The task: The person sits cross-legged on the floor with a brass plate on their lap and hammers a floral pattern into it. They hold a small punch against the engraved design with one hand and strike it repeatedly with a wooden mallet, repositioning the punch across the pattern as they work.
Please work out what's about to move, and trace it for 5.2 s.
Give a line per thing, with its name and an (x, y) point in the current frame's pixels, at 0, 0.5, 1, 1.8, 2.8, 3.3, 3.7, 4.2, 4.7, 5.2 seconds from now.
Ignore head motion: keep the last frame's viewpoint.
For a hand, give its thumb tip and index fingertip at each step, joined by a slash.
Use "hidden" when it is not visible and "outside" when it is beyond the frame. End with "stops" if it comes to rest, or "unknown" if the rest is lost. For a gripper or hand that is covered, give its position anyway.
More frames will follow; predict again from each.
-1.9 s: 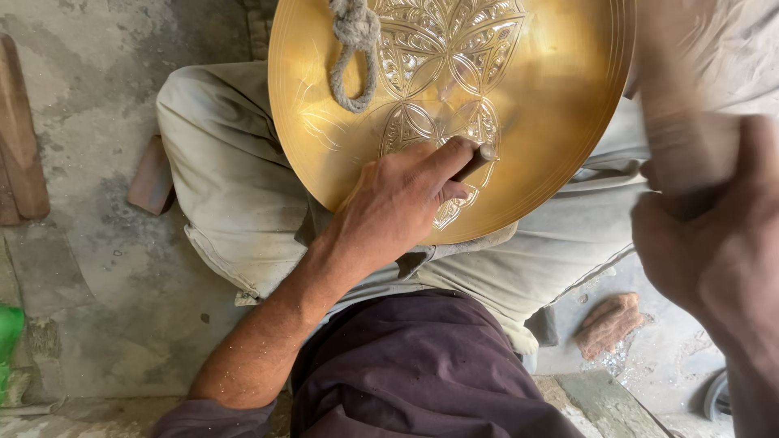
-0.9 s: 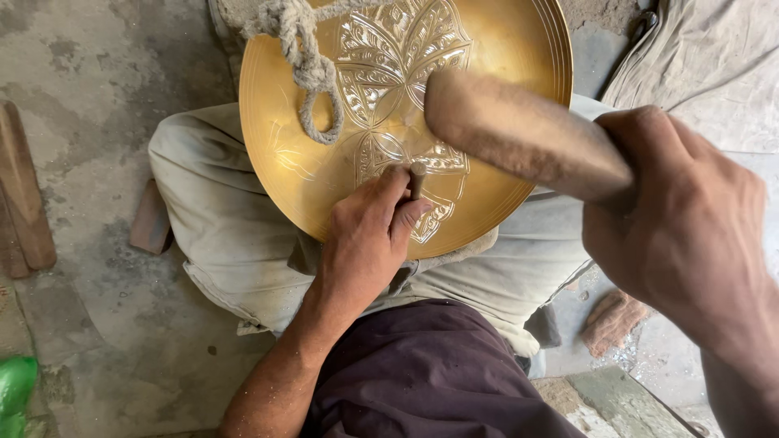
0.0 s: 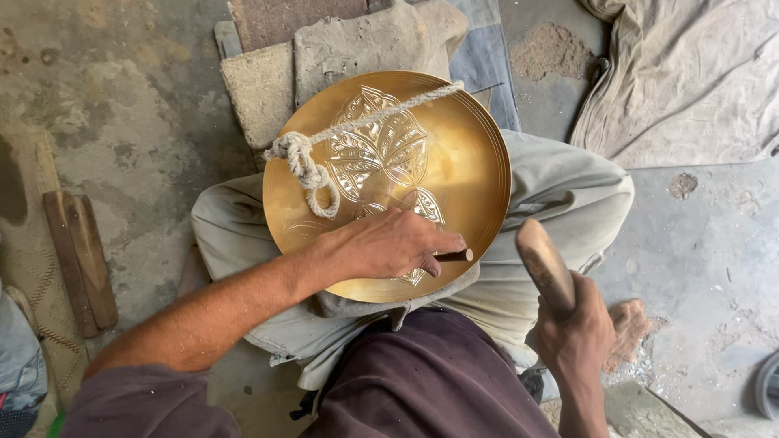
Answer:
flat wooden mallet stick: (550, 275) (546, 281) (589, 264) (604, 260) (583, 267) (607, 256) (560, 248) (576, 143) (527, 144) (530, 162)
small metal punch: (448, 255) (451, 255) (441, 245) (446, 245) (456, 244) (455, 245) (443, 221) (381, 246) (331, 275) (376, 250)
left hand: (440, 274)/(456, 249) (435, 257)/(455, 252) (427, 250)/(444, 242) (436, 260)/(444, 241) (429, 245)/(455, 237) (438, 254)/(453, 237) (432, 225)/(440, 214) (407, 238)/(384, 239) (348, 263)/(331, 264) (396, 242)/(378, 246)
right hand: (545, 297)/(567, 277) (537, 298)/(560, 279) (534, 286)/(552, 270) (537, 281)/(556, 262) (535, 289)/(551, 268) (543, 288)/(564, 263) (563, 274)/(577, 246) (577, 189)/(588, 141) (498, 188)/(531, 157) (526, 206)/(548, 165)

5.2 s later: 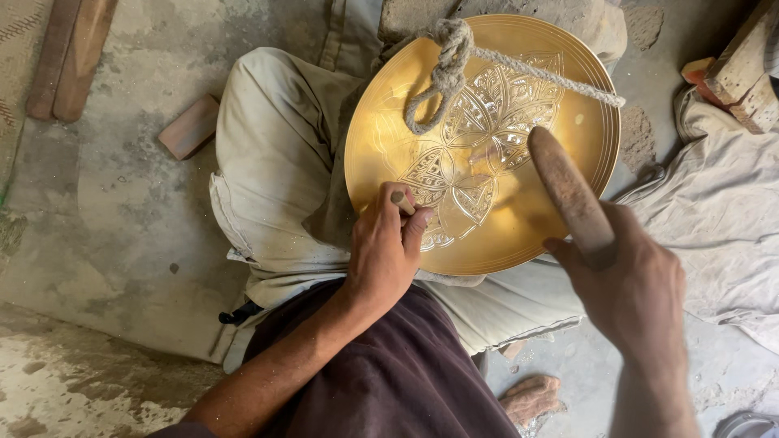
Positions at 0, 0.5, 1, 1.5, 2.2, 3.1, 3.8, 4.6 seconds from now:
flat wooden mallet stick: (581, 209) (547, 201) (575, 195) (538, 179) (567, 200) (561, 198) (557, 205) (560, 196)
left hand: (429, 209)/(410, 202) (425, 217)/(410, 208) (437, 213)/(418, 205) (431, 212)/(408, 197) (434, 215)/(418, 209) (442, 219)/(427, 205) (441, 217)/(428, 213) (443, 221)/(424, 204)
right hand: (554, 244)/(592, 221) (559, 181)/(538, 156) (582, 186)/(572, 167) (589, 166)/(580, 133) (603, 167)/(590, 160) (607, 164)/(592, 156) (594, 186)/(586, 164) (582, 188)/(589, 168)

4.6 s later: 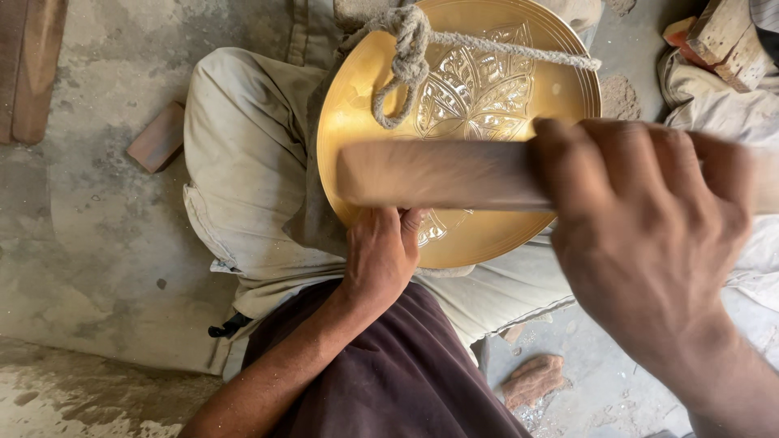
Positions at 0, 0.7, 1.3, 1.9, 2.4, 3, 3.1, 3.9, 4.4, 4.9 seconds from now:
flat wooden mallet stick: (536, 174) (523, 190) (535, 190) (613, 215) (592, 228) (566, 191) (579, 187) (574, 222) (602, 240) (576, 240)
small metal punch: hidden hidden hidden (393, 175) (419, 188) (413, 198) (413, 200) (456, 201) (449, 184) (455, 204)
left hand: (424, 209)/(404, 195) (421, 218)/(410, 227) (419, 217)/(405, 209) (417, 191)/(399, 176) (438, 203)/(418, 191) (432, 206)/(414, 200) (434, 205)/(414, 201) (444, 201)/(455, 195) (452, 203)/(463, 178) (452, 216)/(465, 192)
right hand: (557, 164)/(562, 141) (580, 163)/(579, 148) (556, 157)/(571, 150) (566, 256)/(594, 244) (555, 260)/(590, 244) (566, 173)/(571, 157) (575, 170)/(570, 148) (577, 233)/(598, 217) (583, 256)/(604, 245) (582, 249)/(607, 231)

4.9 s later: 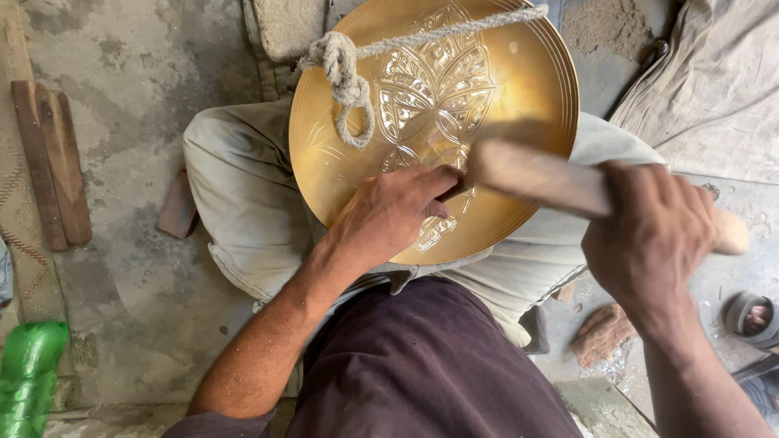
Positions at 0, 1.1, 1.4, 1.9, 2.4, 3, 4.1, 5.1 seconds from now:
flat wooden mallet stick: (590, 192) (551, 187) (608, 170) (610, 183) (652, 175) (580, 216) (582, 214) (534, 160)
small metal punch: (450, 192) (404, 209) (445, 186) (455, 192) (460, 194) (461, 196) (455, 182) (406, 202)
left hand: (451, 205)/(456, 177) (418, 206)/(402, 188) (451, 204)/(451, 164) (449, 208)/(457, 183) (454, 214)/(464, 186) (458, 217)/(471, 184) (457, 199)/(453, 177) (428, 201)/(406, 191)
right hand: (599, 199)/(620, 174) (565, 165)/(560, 154) (605, 208)/(640, 172) (590, 210)/(617, 183) (584, 217)/(598, 195) (594, 216)/(602, 201) (607, 227)/(610, 215) (589, 161)/(565, 132)

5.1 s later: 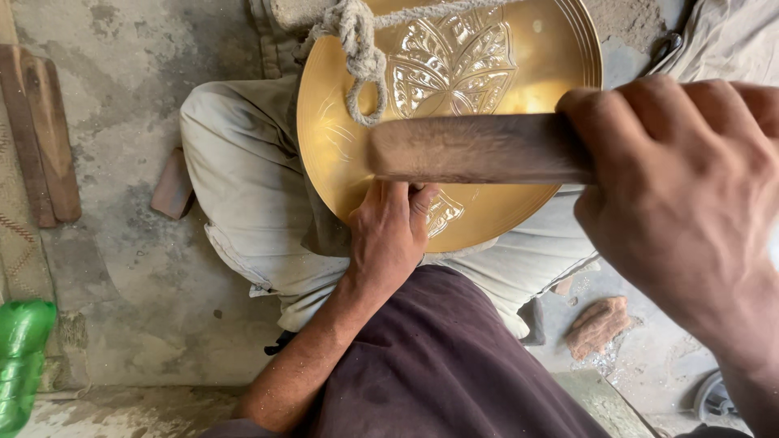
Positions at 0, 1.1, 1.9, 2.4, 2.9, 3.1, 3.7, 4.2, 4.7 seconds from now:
flat wooden mallet stick: (554, 148) (623, 193) (589, 233) (679, 228) (647, 232) (637, 238) (681, 227) (689, 222) (667, 232)
small metal punch: (414, 189) (476, 176) (485, 191) stops
left hand: (437, 188)/(415, 178) (477, 200)/(488, 162) (471, 203)/(490, 180) stops
right hand: (612, 151)/(590, 120) (589, 251)/(628, 215) (583, 265)/(606, 227) (588, 272)/(642, 238) (569, 275)/(617, 228) (578, 273)/(631, 235) (583, 267)/(639, 235) (596, 259)/(650, 227) (602, 254)/(647, 219)

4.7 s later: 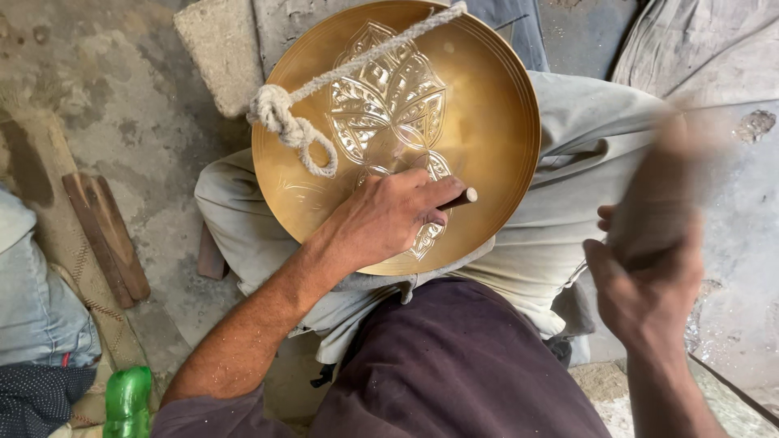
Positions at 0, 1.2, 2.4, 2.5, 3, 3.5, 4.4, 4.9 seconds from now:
flat wooden mallet stick: (657, 201) (578, 210) (654, 201) (566, 211) (554, 205) (596, 106) (492, 129) (481, 159)
small metal punch: (454, 201) (449, 197) (454, 195) (456, 196) (443, 192) (429, 187) (418, 187) (411, 188)
left hand: (444, 220)/(458, 187) (442, 212)/(454, 183) (444, 213)/(458, 181) (446, 211)/(459, 183) (442, 207)/(444, 181) (425, 201)/(431, 166) (426, 204)/(419, 177) (425, 204)/(409, 187)
right hand: (595, 236)/(631, 192) (599, 220)/(623, 185) (570, 233)/(589, 197) (584, 224)/(589, 196) (582, 232)/(578, 203) (524, 202)/(569, 167) (503, 182)/(525, 147) (509, 169)/(509, 135)

